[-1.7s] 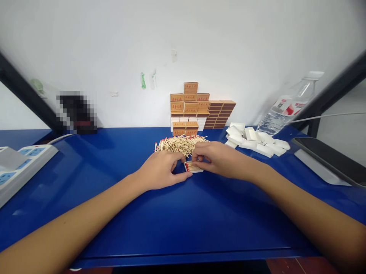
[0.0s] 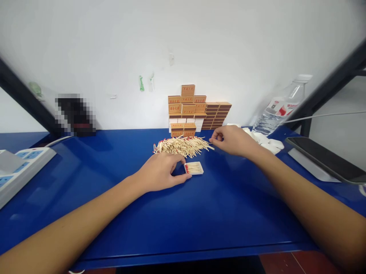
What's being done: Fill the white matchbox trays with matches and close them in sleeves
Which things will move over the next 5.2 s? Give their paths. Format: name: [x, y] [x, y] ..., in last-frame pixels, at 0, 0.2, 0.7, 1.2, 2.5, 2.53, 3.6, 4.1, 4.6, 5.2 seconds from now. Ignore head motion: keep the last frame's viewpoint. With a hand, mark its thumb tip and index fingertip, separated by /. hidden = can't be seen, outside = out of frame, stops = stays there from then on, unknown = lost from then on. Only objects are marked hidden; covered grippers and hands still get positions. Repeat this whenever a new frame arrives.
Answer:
red-tipped wooden match: [209, 147] [208, 147] [210, 143] [193, 165] hidden hidden hidden hidden hidden hidden
red-tipped wooden match: hidden hidden hidden hidden [204, 142] [204, 142] [205, 142] [205, 141] [192, 168] [189, 168]
right hand: [211, 142]/[214, 144] [210, 147]/[213, 148] [214, 145]/[219, 150] [197, 162]/[200, 165] [212, 142]/[212, 143] [212, 144]/[212, 143] [207, 143]/[211, 147] [205, 145]/[210, 148] [194, 171]/[197, 172] [189, 172]/[191, 173]

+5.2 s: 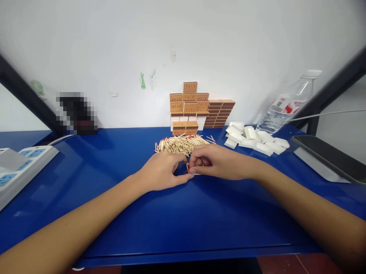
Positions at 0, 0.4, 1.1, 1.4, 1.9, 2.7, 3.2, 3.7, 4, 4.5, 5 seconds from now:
red-tipped wooden match: [209, 139] [209, 139] [209, 139] [209, 139] [207, 139] [215, 134] [218, 137] [220, 140] [219, 140] [219, 140] [215, 141]
left hand: [192, 175]/[181, 172] [192, 176]/[182, 171] [193, 176]/[186, 169] stops
right hand: [191, 171]/[193, 172] [191, 167]/[197, 169] [200, 159]/[203, 161] [217, 140]/[220, 142] [209, 141]/[214, 144] [213, 133]/[215, 137] [208, 137]/[212, 141] [219, 137]/[214, 138] [219, 136]/[217, 138] [225, 139]/[218, 136] [216, 139]/[212, 137]

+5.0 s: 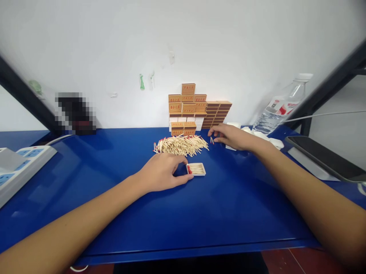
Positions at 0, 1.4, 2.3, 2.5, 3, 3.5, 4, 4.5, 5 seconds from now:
white matchbox tray: [196, 170] [193, 164] [196, 170] [197, 171] [192, 163] stops
red-tipped wooden match: [213, 141] [192, 161] hidden hidden hidden hidden hidden hidden hidden
red-tipped wooden match: [211, 140] [192, 162] hidden hidden hidden hidden hidden hidden hidden
red-tipped wooden match: hidden hidden [196, 138] [198, 139] [192, 146] [190, 159] [191, 161] stops
left hand: [192, 176]/[187, 169] [189, 171]/[183, 166] [193, 177]/[187, 170] [193, 177]/[187, 170] [189, 169]/[182, 166] stops
right hand: [214, 140]/[210, 137] [196, 160]/[197, 162] [196, 140]/[202, 142] [198, 141]/[203, 144] [193, 148]/[200, 154] [193, 160]/[197, 163] [194, 162]/[196, 164] [195, 164]/[195, 164] [190, 166]/[191, 167]

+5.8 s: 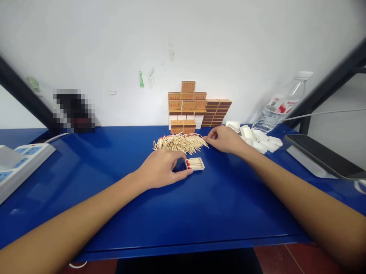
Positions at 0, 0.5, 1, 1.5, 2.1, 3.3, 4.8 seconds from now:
red-tipped wooden match: [203, 138] [202, 140] [203, 139] [194, 154] [192, 160] hidden hidden
right hand: [204, 140]/[210, 143] [201, 144]/[207, 147] [204, 144]/[210, 147] [198, 157]/[200, 158] [198, 163]/[198, 164] [200, 149]/[203, 151] [203, 145]/[211, 148]

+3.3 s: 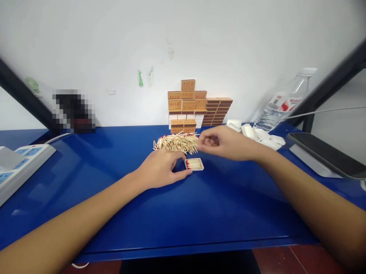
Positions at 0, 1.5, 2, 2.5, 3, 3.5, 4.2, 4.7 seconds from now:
red-tipped wooden match: hidden [207, 142] [198, 144] [192, 161] stops
right hand: [200, 149]/[203, 151] [204, 144]/[212, 148] [197, 148]/[204, 151] [192, 166]/[198, 167] stops

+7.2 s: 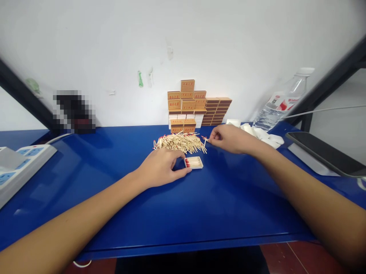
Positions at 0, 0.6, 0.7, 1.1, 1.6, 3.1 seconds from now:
red-tipped wooden match: [206, 139] [191, 155] [191, 156] [191, 158] stops
left hand: [190, 169]/[184, 164] [188, 168]/[182, 164] [188, 168]/[181, 165] [189, 168]/[181, 164] [189, 168]/[180, 165] [189, 168]/[174, 167]
right hand: [209, 142]/[213, 144] [196, 159]/[200, 160] [193, 159]/[198, 161] [194, 161]/[198, 163] [196, 161]/[197, 162] [194, 159]/[183, 164]

